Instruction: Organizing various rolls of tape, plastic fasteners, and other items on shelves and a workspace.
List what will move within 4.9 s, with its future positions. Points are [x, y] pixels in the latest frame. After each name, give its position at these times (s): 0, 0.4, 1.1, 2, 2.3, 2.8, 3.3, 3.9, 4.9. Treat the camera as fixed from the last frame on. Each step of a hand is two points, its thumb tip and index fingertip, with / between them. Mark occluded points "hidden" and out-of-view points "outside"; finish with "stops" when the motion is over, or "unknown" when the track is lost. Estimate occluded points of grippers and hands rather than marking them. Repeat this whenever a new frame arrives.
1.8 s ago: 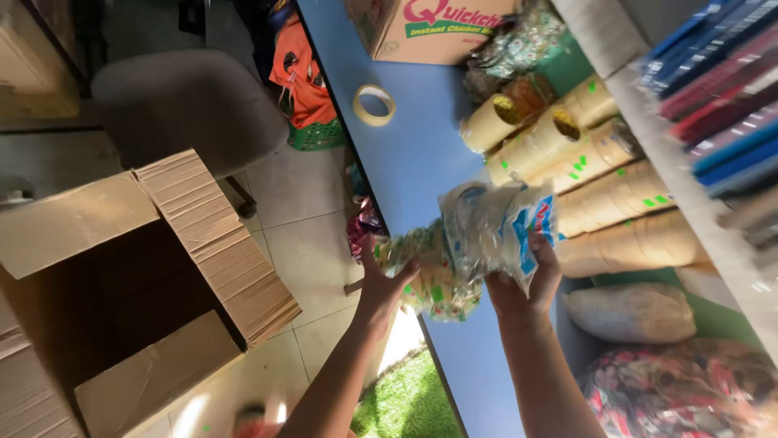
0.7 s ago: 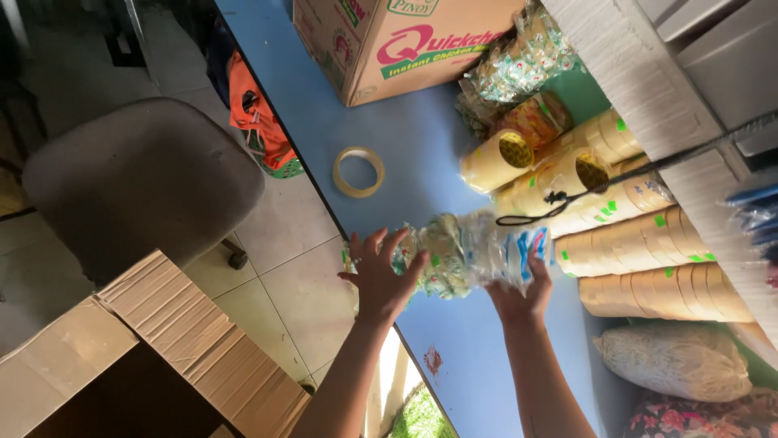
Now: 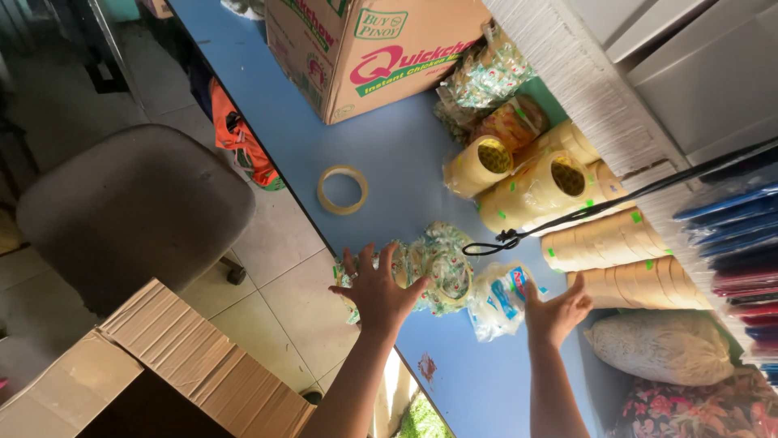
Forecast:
bundle of tape rolls in green-printed wrappers: [413, 275] [413, 279] [412, 279] [414, 277] [415, 278] [412, 269] [408, 267] [393, 278] [506, 171]
single tape roll in green-printed wrapper: [445, 242] [434, 204] [472, 283] [457, 270] hidden hidden hidden hidden hidden
left hand: [426, 283]/[393, 247] [424, 284]/[391, 248] [423, 285]/[391, 251] [418, 288]/[391, 251] [400, 276]/[351, 256] [409, 273]/[355, 257] [390, 273]/[356, 250] [363, 259]/[355, 255] [479, 170]/[452, 166]
right hand: [517, 280]/[526, 275] [436, 216]/[459, 207] [497, 276]/[487, 281] [433, 270]/[456, 248] [434, 267]/[449, 259] [450, 251]/[439, 253] [448, 253]/[437, 245] [406, 272]/[407, 246] [488, 208]/[514, 162]

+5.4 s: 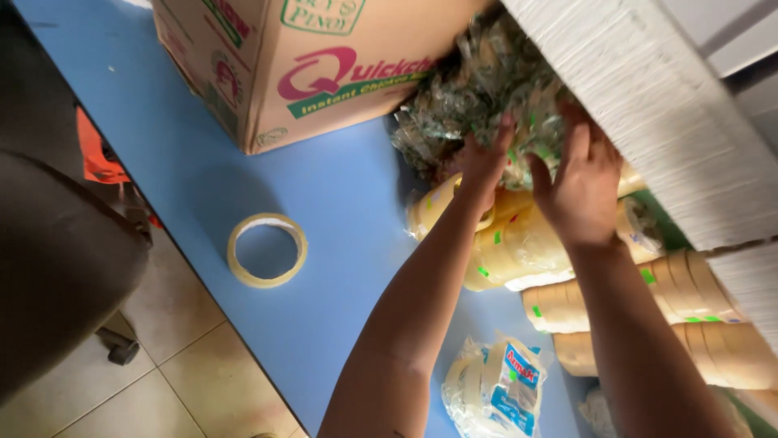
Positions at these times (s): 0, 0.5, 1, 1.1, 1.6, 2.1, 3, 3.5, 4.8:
bundle of tape rolls in green-printed wrappers: [532, 131] [530, 126] [530, 123] [527, 122] [499, 130] [508, 145] stops
Armak tape pack with blue label: [496, 387] [496, 387] [496, 387] [496, 387] [496, 387] [496, 387] [496, 387] [496, 387] [476, 379]
left hand: [510, 119]/[479, 123] [541, 161]/[490, 118] [506, 143]/[507, 110] [505, 151]/[506, 111] [299, 172]/[270, 141] [218, 176]/[167, 167] [216, 170]/[173, 167] [219, 172]/[179, 168] [479, 398]/[433, 361]
right hand: [529, 159]/[564, 105] [549, 123]/[588, 88] [548, 135]/[589, 94] [542, 139]/[584, 95] [494, 85]/[522, 15] [562, 106]/[576, 95] [524, 42]/[527, 32] [484, 52]/[513, 23] [485, 411]/[484, 378]

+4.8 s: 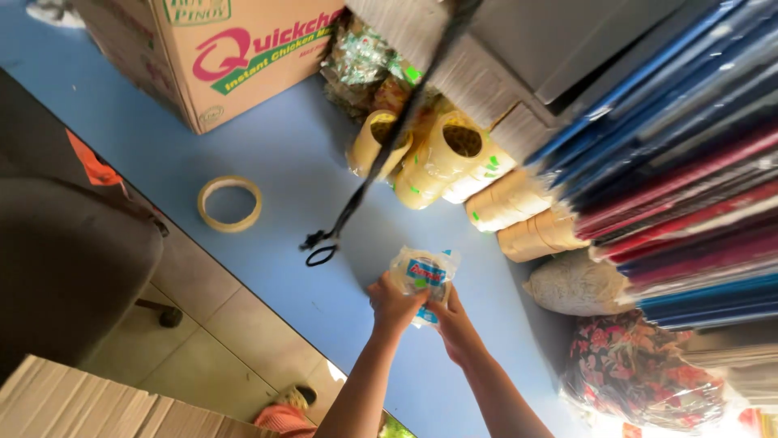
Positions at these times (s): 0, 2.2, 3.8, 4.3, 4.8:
left hand: [426, 293]/[387, 272] outside unknown
right hand: [426, 300]/[429, 277] outside unknown

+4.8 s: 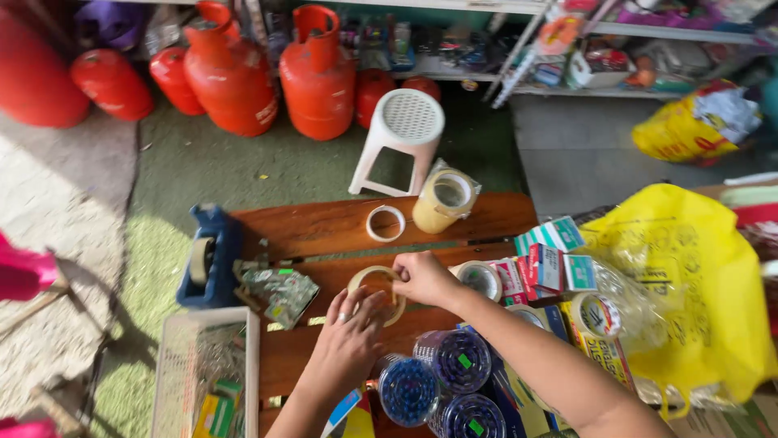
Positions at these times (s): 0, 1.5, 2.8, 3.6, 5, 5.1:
clear tape roll with green sticker: [376, 296] [436, 178] outside outside hidden hidden
stack of clear yellowish tape rolls: [442, 202] [473, 205] outside outside outside outside
tape roll in loose clear plastic wrap: [451, 192] [482, 201] outside outside outside outside
left hand: [378, 340]/[381, 304] [451, 182]/[444, 179] outside outside outside outside
right hand: [397, 283]/[399, 276] [497, 207]/[474, 202] outside outside outside outside

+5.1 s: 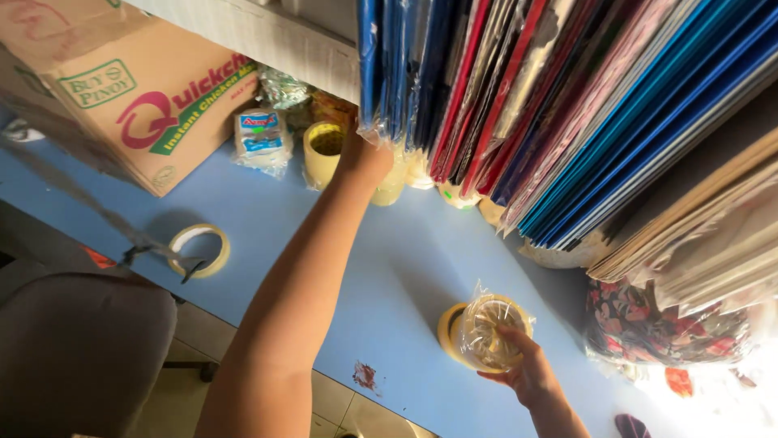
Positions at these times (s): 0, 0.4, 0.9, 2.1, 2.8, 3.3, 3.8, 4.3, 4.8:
stack of clear yellowish tape rolls: [483, 333] [479, 332] [388, 254] [392, 234] [389, 240] [389, 240] [389, 240] [392, 229] [305, 143]
tape roll in loose clear plastic wrap: [495, 331] [490, 329] [384, 240] [389, 216] [313, 233] [254, 121] stops
left hand: [385, 132]/[389, 111] [418, 215]/[384, 165] [401, 303]/[366, 243] [410, 251]/[366, 207] [297, 232]/[302, 251] [247, 128]/[244, 132] [381, 279]/[344, 211] [403, 257]/[361, 205] [331, 179]/[268, 127]
right hand: [505, 329]/[491, 324] [499, 325]/[484, 319] [397, 239]/[386, 244] [423, 310]/[435, 286] stops

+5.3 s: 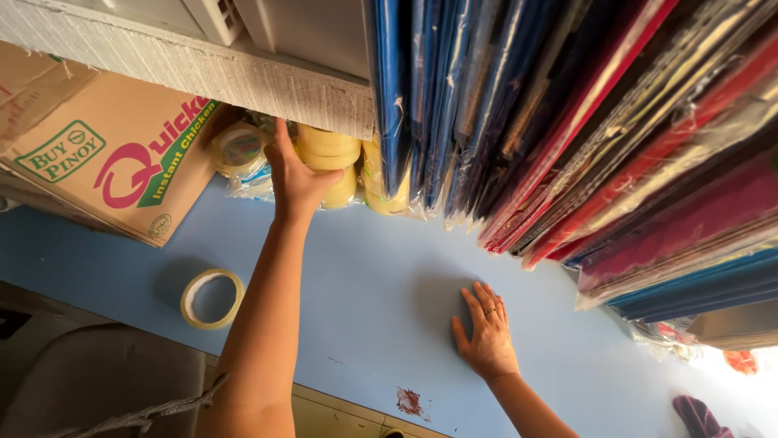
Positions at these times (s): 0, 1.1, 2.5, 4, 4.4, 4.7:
stack of clear yellowish tape rolls: [327, 146] [336, 142] [335, 128] [330, 118] stops
left hand: [341, 169]/[277, 115] [358, 158]/[297, 98] [360, 132]/[313, 109] [359, 140]/[286, 112] [363, 141]/[293, 116] [360, 158]/[291, 116]
right hand: [457, 320]/[467, 290] [457, 317]/[466, 288] [365, 259]/[359, 230] stops

